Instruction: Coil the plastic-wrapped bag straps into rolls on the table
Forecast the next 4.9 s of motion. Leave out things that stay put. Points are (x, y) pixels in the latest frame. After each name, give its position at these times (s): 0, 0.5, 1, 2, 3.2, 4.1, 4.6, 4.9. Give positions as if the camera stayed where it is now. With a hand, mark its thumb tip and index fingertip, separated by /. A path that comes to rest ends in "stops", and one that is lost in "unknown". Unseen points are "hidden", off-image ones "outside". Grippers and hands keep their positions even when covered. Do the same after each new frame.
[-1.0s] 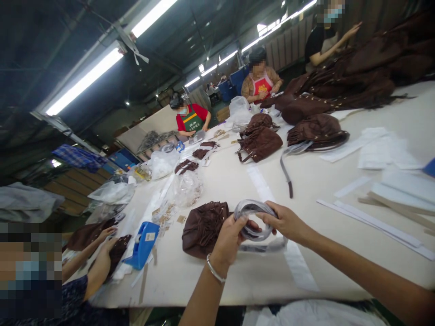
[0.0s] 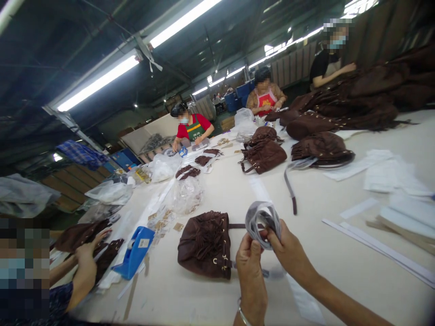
plastic-wrapped bag strap: (263, 224) (251, 242) (188, 277) (295, 200) (295, 236) (280, 248) (266, 244) (270, 249)
left hand: (257, 238)/(259, 230) (234, 235)/(241, 241) (175, 253)/(192, 239) (302, 237)/(301, 217) (291, 238)/(288, 249) (289, 246)/(292, 266) (281, 249)/(283, 255) (284, 252)/(282, 256)
right hand: (268, 229)/(269, 230) (265, 243)/(259, 226) unknown

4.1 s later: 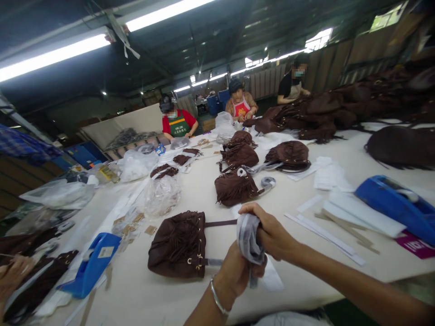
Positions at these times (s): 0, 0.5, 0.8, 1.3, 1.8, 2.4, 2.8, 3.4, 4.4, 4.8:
plastic-wrapped bag strap: (249, 238) (238, 236) (241, 241) (244, 239) (249, 237) (248, 235) (247, 237) (249, 241) (248, 248) (250, 257)
left hand: (257, 236)/(259, 253) (250, 240)/(252, 245) (253, 242)/(251, 246) (253, 244)/(251, 249) unknown
right hand: (258, 227)/(243, 213) (252, 234)/(251, 220) (251, 235)/(253, 235) (252, 234)/(254, 237) (263, 231)/(254, 218) (263, 243)/(263, 249) (267, 245)/(264, 248) (263, 244)/(256, 239) (250, 240)/(252, 245) (265, 250)/(258, 254)

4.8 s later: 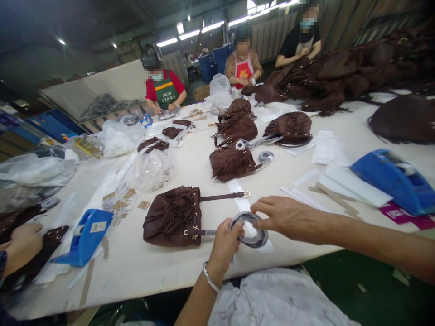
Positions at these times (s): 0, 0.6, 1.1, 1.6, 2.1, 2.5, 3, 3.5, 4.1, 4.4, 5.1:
plastic-wrapped bag strap: (249, 230) (244, 224) (245, 237) (242, 235) (242, 239) (243, 242) (241, 236) (240, 230) (246, 219) (247, 227) (249, 273)
left hand: (243, 221)/(242, 227) (241, 223)/(241, 232) (243, 226)/(240, 235) (239, 225)/(238, 234) (244, 235)/(242, 237) (248, 244)/(243, 241) (250, 239)/(242, 241) (247, 235)/(238, 216) (247, 230)/(238, 213) (246, 237)/(243, 219) (251, 286)/(244, 264)
right hand: (266, 225)/(258, 228) (252, 237)/(252, 238) (251, 237)/(244, 238) (244, 238)/(246, 240) (250, 235)/(250, 238) (251, 240)/(252, 243) (249, 234)/(249, 235) (247, 229)/(244, 231) (255, 215)/(255, 215) (254, 222)/(246, 210) (252, 261)/(245, 260)

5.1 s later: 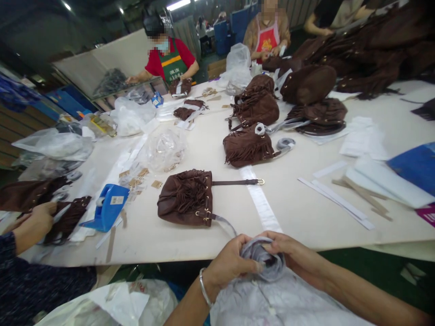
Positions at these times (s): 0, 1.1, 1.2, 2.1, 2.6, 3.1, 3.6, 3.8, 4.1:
plastic-wrapped bag strap: (263, 258) (262, 251) (262, 252) (262, 240) (257, 232) (252, 229) stops
left hand: (265, 270)/(257, 248) (261, 254)/(257, 249) (261, 255)/(257, 253) (257, 240)/(257, 237) (258, 229)/(255, 232) (254, 225)/(249, 228) (251, 223)/(250, 227) (249, 222)/(249, 227) (253, 223)/(252, 230)
right hand: (267, 248)/(259, 245) (264, 244)/(258, 242) (264, 243)/(258, 240) (263, 226)/(258, 222) (261, 231)/(259, 215) (267, 233)/(262, 219) (265, 230)/(257, 216) (264, 226)/(257, 218) (263, 221)/(256, 213)

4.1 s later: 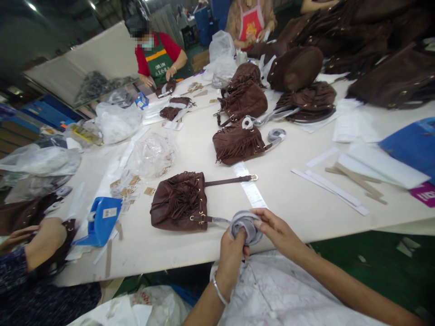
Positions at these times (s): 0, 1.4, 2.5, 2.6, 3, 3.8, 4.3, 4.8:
plastic-wrapped bag strap: (246, 227) (293, 222) (231, 251) (231, 250) (228, 222) (227, 206) (233, 213) (238, 225)
left hand: (245, 225)/(246, 231) (228, 278)/(226, 248) (200, 243)/(250, 225) (208, 248)/(249, 225) (195, 221)/(232, 212) (225, 213)/(230, 201) (229, 217)/(235, 208) (218, 217)/(232, 214)
right hand: (256, 222)/(248, 214) (338, 189)/(305, 187) (257, 169)/(243, 160) (257, 167)/(243, 160) (238, 185)/(230, 182) (231, 188)/(228, 186) (243, 197)/(232, 181) (244, 203)/(243, 207)

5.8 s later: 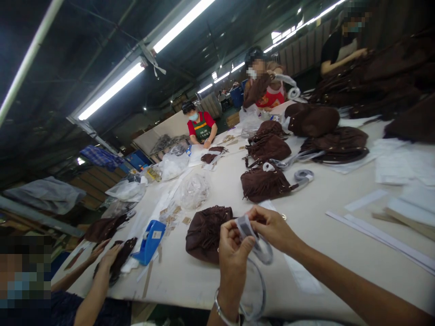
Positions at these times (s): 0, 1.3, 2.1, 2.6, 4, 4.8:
plastic-wrapped bag strap: (251, 237) (268, 240) (261, 256) (258, 238) (300, 227) (291, 235)
left hand: (252, 236)/(240, 223) (288, 257)/(266, 225) (275, 243)/(271, 241) (268, 241)/(265, 218) (317, 243)/(309, 224) (291, 207)/(304, 224)
right hand: (249, 225)/(250, 225) (260, 239)/(254, 239) (277, 240)/(257, 230) (259, 218)/(252, 228) (312, 215)/(298, 210) (303, 220)/(303, 217)

